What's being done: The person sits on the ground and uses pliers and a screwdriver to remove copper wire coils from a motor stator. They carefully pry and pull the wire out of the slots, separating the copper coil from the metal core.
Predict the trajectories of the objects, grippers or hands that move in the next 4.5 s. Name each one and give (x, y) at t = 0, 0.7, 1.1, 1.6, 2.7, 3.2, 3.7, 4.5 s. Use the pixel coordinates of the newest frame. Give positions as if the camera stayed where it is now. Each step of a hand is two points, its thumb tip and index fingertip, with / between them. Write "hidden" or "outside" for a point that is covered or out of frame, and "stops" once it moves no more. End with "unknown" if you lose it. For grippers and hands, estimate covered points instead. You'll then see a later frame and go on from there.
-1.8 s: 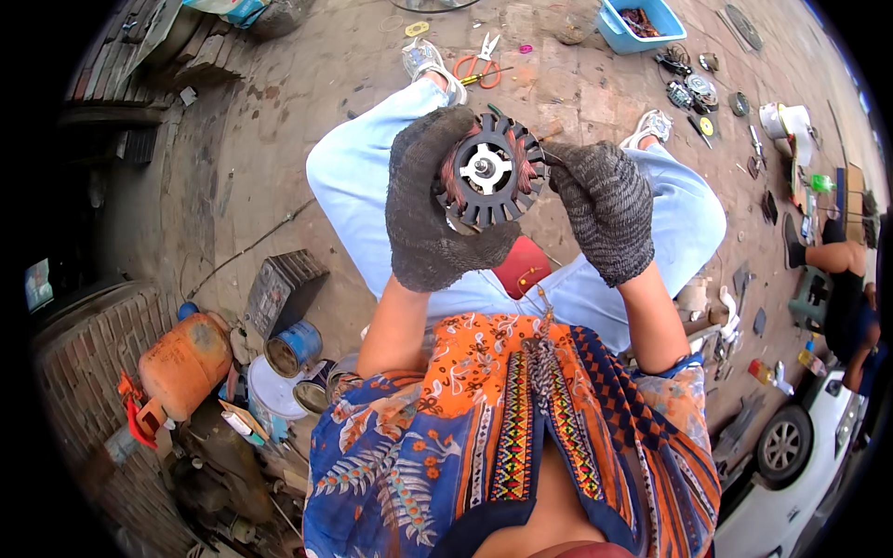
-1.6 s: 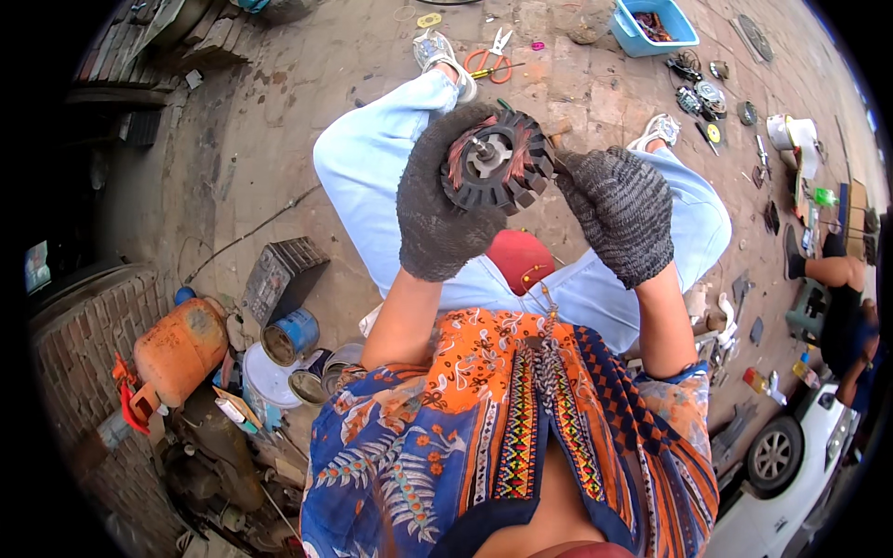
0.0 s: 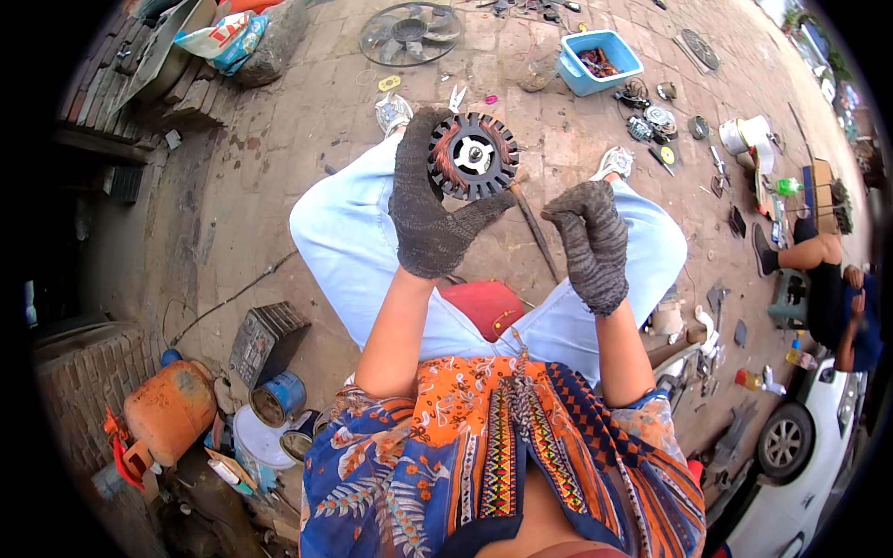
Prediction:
motor core with copper windings: (473, 155) (520, 156) (452, 129) (511, 157) (522, 181) (497, 177) (498, 196) (481, 179)
left hand: (514, 200)/(438, 120) (548, 207)/(492, 105) (488, 164)/(421, 97) (532, 198)/(484, 118) (550, 237)/(498, 133) (530, 228)/(477, 135) (526, 249)/(471, 145) (435, 174)/(474, 160)
right hand: (565, 213)/(559, 207) (585, 154)/(590, 131) (514, 219)/(514, 196) (533, 200)/(537, 183) (549, 199)/(562, 163) (605, 192)/(606, 182) (580, 180)/(582, 151) (514, 214)/(518, 198)

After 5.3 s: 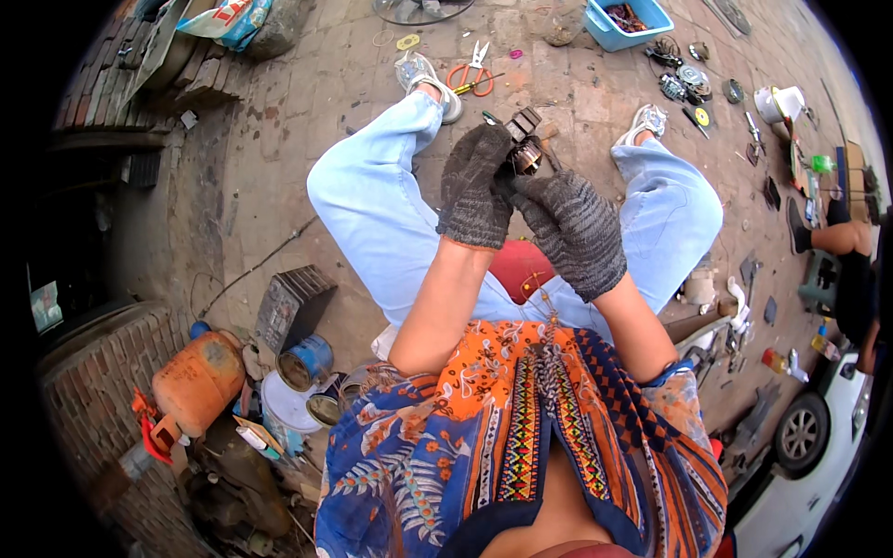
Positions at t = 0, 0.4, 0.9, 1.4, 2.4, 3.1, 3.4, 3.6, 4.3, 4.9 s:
motor core with copper windings: (520, 138) (543, 140) (541, 131) (463, 121) (418, 141) (516, 149) (510, 158) (503, 172) (501, 159) (524, 145)
left hand: (493, 140)/(502, 133) (513, 138)/(536, 131) (541, 157)/(533, 114) (417, 119)/(449, 88) (362, 151)/(405, 75) (454, 113)/(517, 108) (415, 152)/(495, 111) (404, 184)/(478, 120) (415, 175)/(481, 100) (489, 121)/(513, 103)
right hand: (530, 207)/(527, 187) (570, 156)/(567, 147) (574, 150)/(568, 139) (545, 234)/(536, 201) (507, 157)/(499, 124) (554, 169)/(544, 157) (564, 194)/(556, 174) (553, 208)/(556, 190) (574, 191)/(593, 161) (551, 170)/(560, 153)

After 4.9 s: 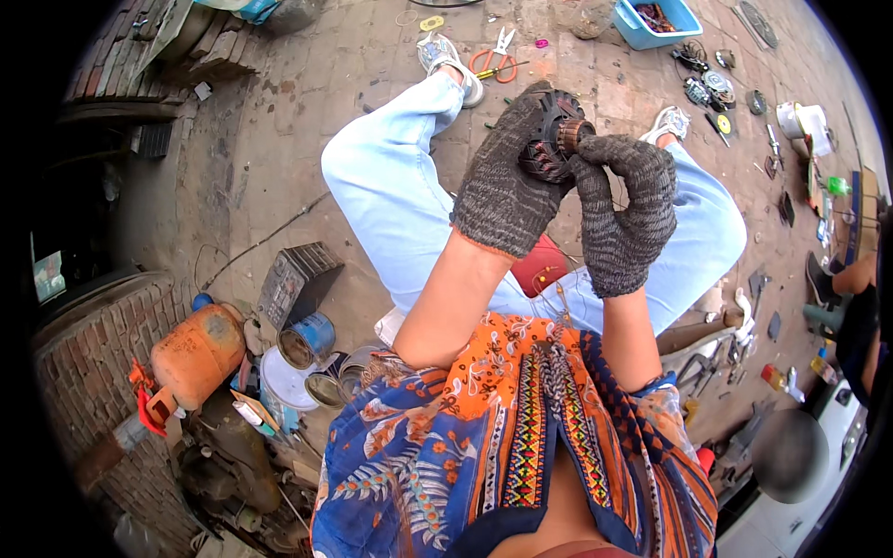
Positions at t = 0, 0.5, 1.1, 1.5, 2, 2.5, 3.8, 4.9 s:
motor core with copper windings: (554, 137) (538, 138) (517, 147) (509, 137) (497, 132) (492, 136) (454, 132) (497, 154)
left hand: (519, 109)/(545, 93) (504, 96)/(512, 101) (488, 100)/(490, 124) (468, 94)/(479, 126) (450, 94)/(462, 127) (443, 99)/(462, 133) (405, 104)/(451, 107) (419, 145)/(466, 130)
right hand: (581, 166)/(593, 149) (557, 172)/(564, 153) (547, 186)/(543, 166) (544, 178)/(543, 157) (543, 161)/(532, 129) (524, 164)/(528, 151) (503, 266)/(508, 262) (461, 271)/(459, 266)

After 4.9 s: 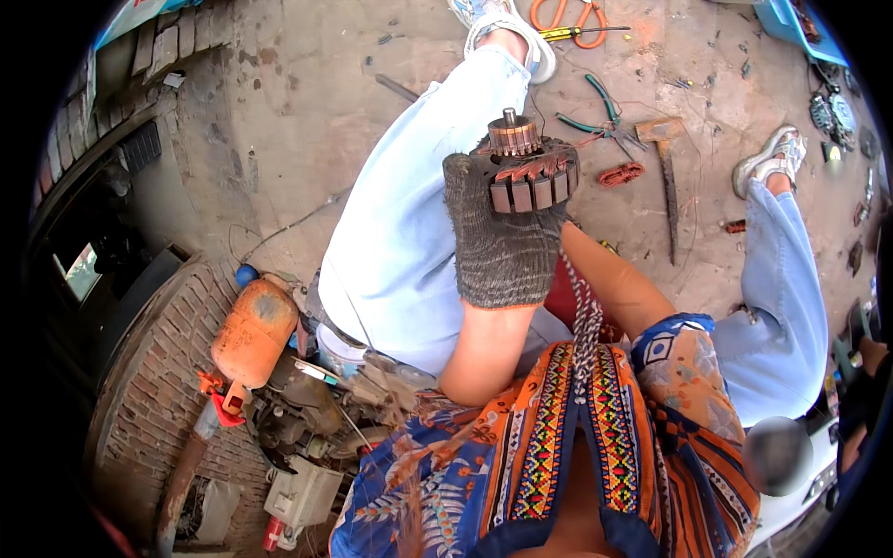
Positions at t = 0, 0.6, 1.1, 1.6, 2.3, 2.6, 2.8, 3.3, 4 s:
motor core with copper windings: (529, 170) (559, 184) (562, 264) (561, 242) (550, 229) (554, 238) (545, 226) (535, 218) (541, 202)
green-handled screwdriver: hidden (624, 257) (684, 333) (674, 306) (663, 285) (658, 280) (645, 277) (638, 261) (632, 233)
left hand: (428, 172)/(485, 139) (461, 168)/(506, 145) (472, 245)/(521, 202) (444, 211)/(524, 200) (442, 193)/(514, 195) (481, 204)/(520, 196) (489, 196)/(516, 176) (483, 194)/(500, 185) (492, 167)/(511, 187)
right hand: (506, 216)/(504, 210) (620, 284)/(627, 263) (672, 362)/(687, 339) (678, 336)/(687, 304) (683, 315)/(674, 286) (676, 310)/(664, 280) (666, 306)/(653, 281) (649, 288)/(644, 280) (654, 252)/(632, 248)

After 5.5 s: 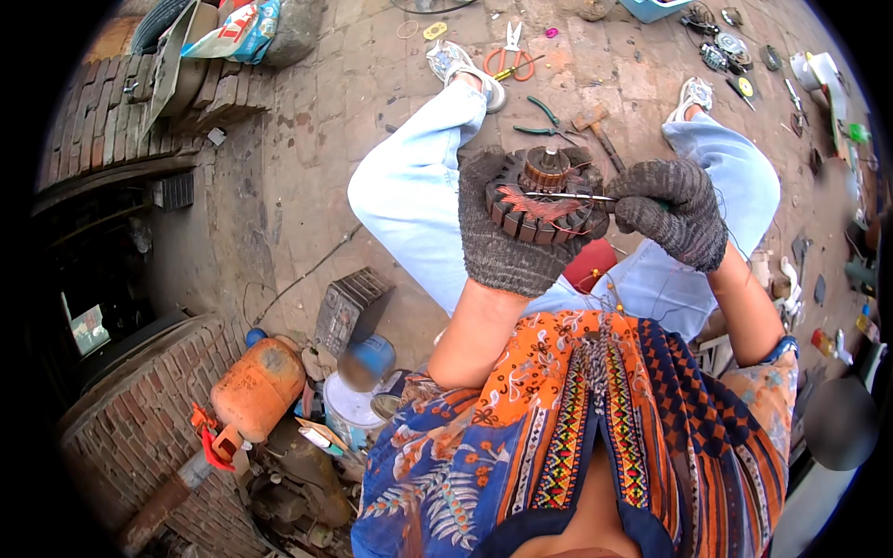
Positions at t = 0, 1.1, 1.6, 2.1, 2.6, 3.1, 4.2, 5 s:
motor core with copper windings: (543, 197) (533, 188) (535, 189) (553, 196) (571, 217) (568, 203) (583, 220) (428, 139)
green-handled screwdriver: (603, 198) (609, 215) (599, 235) (621, 224) (627, 228) (635, 226) (646, 239) (626, 174)
left hand: (481, 159)/(551, 139) (478, 160)/(517, 142) (473, 174)/(514, 147) (498, 160)/(558, 147) (523, 168)/(588, 168) (518, 161)/(575, 158) (527, 175)/(586, 172) (381, 122)/(410, 108)
right hand: (621, 218)/(613, 195) (627, 226)/(619, 227) (615, 246)/(604, 259) (633, 245)/(631, 227) (637, 241)/(639, 228) (640, 240)/(644, 224) (648, 247)/(651, 235) (633, 187)/(632, 175)

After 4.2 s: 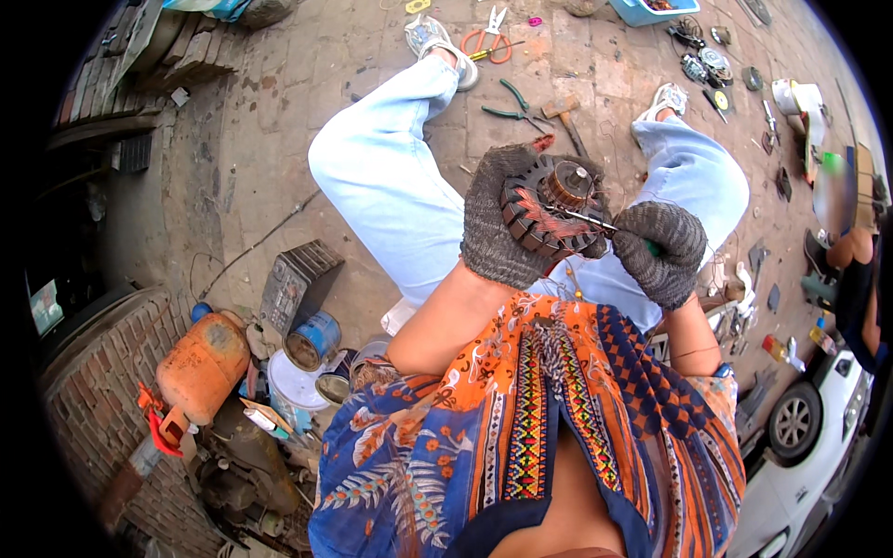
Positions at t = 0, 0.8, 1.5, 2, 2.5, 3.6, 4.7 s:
motor core with copper windings: (553, 205) (398, 110) (478, 136) (498, 133) (524, 128) (496, 168) (513, 201)
green-handled screwdriver: (614, 230) (594, 166) (567, 234) stops
large brown-handled screwdriver: hidden (497, 187) (501, 236) (517, 235) hidden (612, 241) (611, 243)
left hand: (500, 155)/(561, 158) (353, 88)/(384, 77) (433, 104)/(474, 104) (453, 108)/(482, 99) (479, 107)/(488, 90) (456, 139)/(467, 113) (463, 162)/(500, 143)
right hand: (615, 238)/(619, 227) (599, 180)/(599, 169) (511, 246)/(516, 238) (532, 240)/(535, 234) (534, 228)/(533, 219) (655, 296)/(650, 277) (643, 292)/(640, 268)

